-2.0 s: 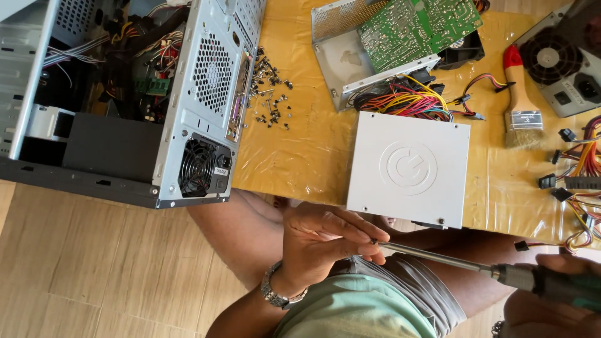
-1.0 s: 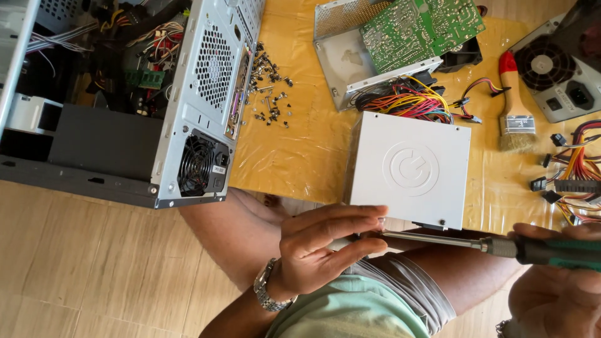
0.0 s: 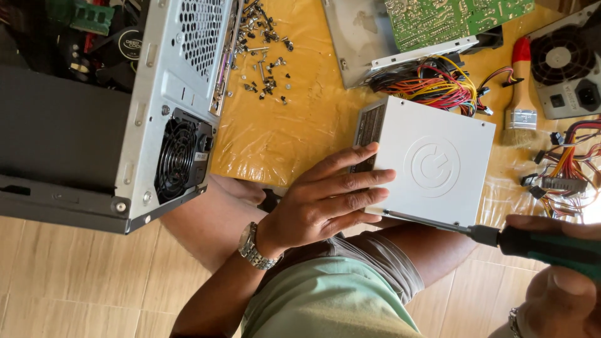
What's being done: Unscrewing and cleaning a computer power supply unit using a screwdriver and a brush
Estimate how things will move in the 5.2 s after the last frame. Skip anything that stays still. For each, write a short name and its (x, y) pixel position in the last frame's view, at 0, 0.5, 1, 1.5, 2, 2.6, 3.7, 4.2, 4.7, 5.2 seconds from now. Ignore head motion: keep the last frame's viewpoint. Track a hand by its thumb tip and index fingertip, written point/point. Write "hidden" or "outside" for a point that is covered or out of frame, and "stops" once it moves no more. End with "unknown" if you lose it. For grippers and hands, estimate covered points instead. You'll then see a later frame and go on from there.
green-handled screwdriver: (507, 240) (502, 256) (500, 250) (513, 252) (535, 228) (544, 235) (585, 249) (590, 249) (577, 224) (563, 205)
small dark screw: (368, 209) hidden hidden hidden hidden (399, 214) hidden hidden (386, 208) (386, 208)
left hand: (379, 218)/(388, 192) (378, 216)/(385, 191) (407, 259)/(413, 218) (423, 243)/(439, 233) (434, 238)/(453, 229) outside/(551, 216) outside outside (317, 134)/(324, 109) (298, 85)/(292, 74)
right hand: (578, 254)/(560, 232) (514, 286)/(543, 246) (479, 264)/(525, 251) (495, 283)/outside (498, 262)/(544, 169) (439, 241)/(575, 217) (508, 245)/(538, 261) (492, 211)/(510, 233) outside (560, 208)/(579, 202)

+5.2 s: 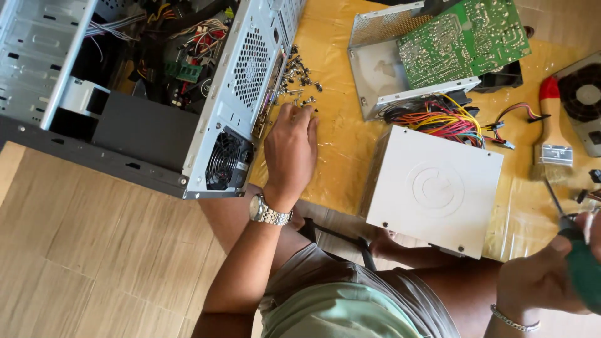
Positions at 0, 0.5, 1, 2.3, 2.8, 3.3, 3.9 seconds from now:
green-handled screwdriver: (573, 239) (542, 216) (534, 213) hidden (536, 304) (537, 308) (555, 298)
small dark screw: hidden hidden hidden hidden (407, 242) (412, 253) (427, 268)
left hand: (317, 119)/(313, 110) (297, 119)/(303, 107) (293, 119)/(298, 108) (342, 174)/(346, 166) (403, 251)/(401, 239) (410, 262)/(405, 253) (427, 275)/(425, 269)
right hand: (568, 242)/(591, 238) (533, 216)/(557, 221) (524, 210)/(540, 215) unknown

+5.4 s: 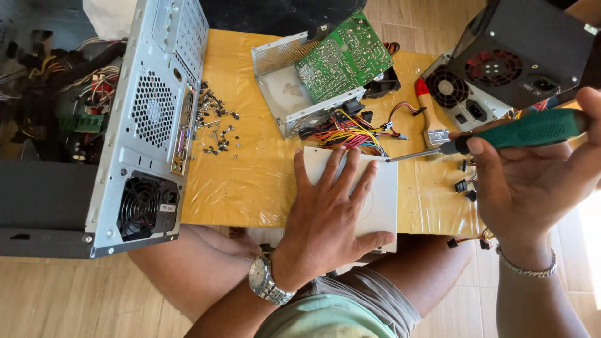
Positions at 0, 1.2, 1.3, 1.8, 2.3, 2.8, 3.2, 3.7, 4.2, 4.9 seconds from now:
green-handled screwdriver: (488, 139) (452, 113) (460, 118) (465, 113) (468, 116) (469, 120) (467, 119) (458, 120) (459, 115) (469, 115)
left hand: (395, 239)/(374, 162) (396, 237)/(375, 162) (398, 237)/(376, 161) (404, 241)/(380, 163) (402, 242)/(381, 163) (404, 243)/(384, 162) (389, 229)/(389, 188) (392, 276)/(390, 197) (379, 271)/(389, 196) (381, 269)/(394, 197)
right hand: (481, 136)/(582, 95) (477, 104)/(510, 42) (466, 107)/(514, 45) (458, 107)/(492, 47) (446, 113)/(490, 52) (442, 123)/(485, 53) (450, 121)/(492, 49) (430, 125)/(473, 49) (438, 112)/(485, 42) (466, 103)/(495, 54)

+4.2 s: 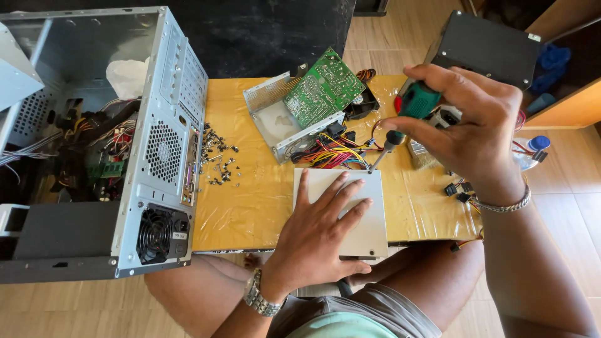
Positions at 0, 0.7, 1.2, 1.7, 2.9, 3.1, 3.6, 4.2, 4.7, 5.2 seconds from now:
green-handled screwdriver: (402, 125) (408, 124) (409, 125) (411, 122) (487, 176) (467, 212) (445, 210) (435, 210) (437, 201) (443, 199)
small dark screw: (370, 172) (370, 172) (370, 174) (370, 172) (368, 157) stops
left hand: (370, 273)/(369, 202) (372, 272)/(373, 202) (371, 271)/(373, 202) (372, 269)/(374, 202) (379, 250)/(373, 189) (382, 250)/(374, 190) (378, 241)/(378, 217) (381, 244)/(380, 227) (381, 236)/(386, 227) (382, 236)/(387, 229)
right hand: (386, 124)/(408, 68) (403, 115)/(418, 76) (411, 113)/(418, 77) (408, 113)/(424, 68) (517, 166)/(562, 112) (496, 217)/(526, 171) (469, 222)/(500, 175) (476, 224)/(478, 172) (484, 217)/(485, 166) (489, 221)/(487, 162)

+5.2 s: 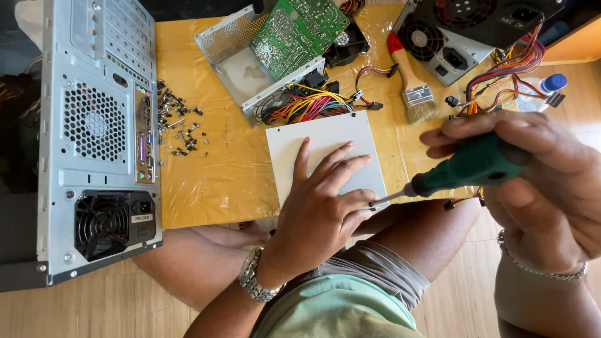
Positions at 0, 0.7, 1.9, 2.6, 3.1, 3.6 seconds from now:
green-handled screwdriver: (443, 176) (506, 161) (477, 157) (457, 157) (453, 157) (452, 157)
left hand: (368, 211)/(375, 204) (375, 202)/(375, 209) (401, 202)/(390, 203) (384, 199)/(385, 196) (376, 192)/(372, 209) (376, 197)/(376, 204)
right hand: (504, 205)/(508, 125) (560, 166)/(599, 119) (513, 158)/(535, 144) (493, 156)/(512, 146) (489, 154)/(508, 144) (489, 155)/(508, 145)

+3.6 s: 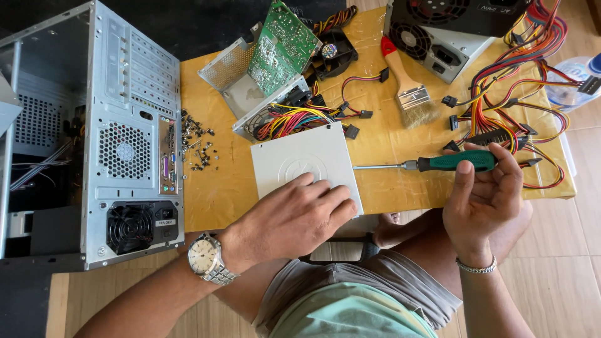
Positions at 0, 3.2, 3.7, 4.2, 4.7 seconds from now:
green-handled screwdriver: (431, 163) hidden hidden hidden (445, 157)
left hand: (335, 207)/(337, 213) (206, 166)/(197, 145) (206, 163)/(194, 143) (195, 152)/(186, 140) (186, 146)/(189, 135)

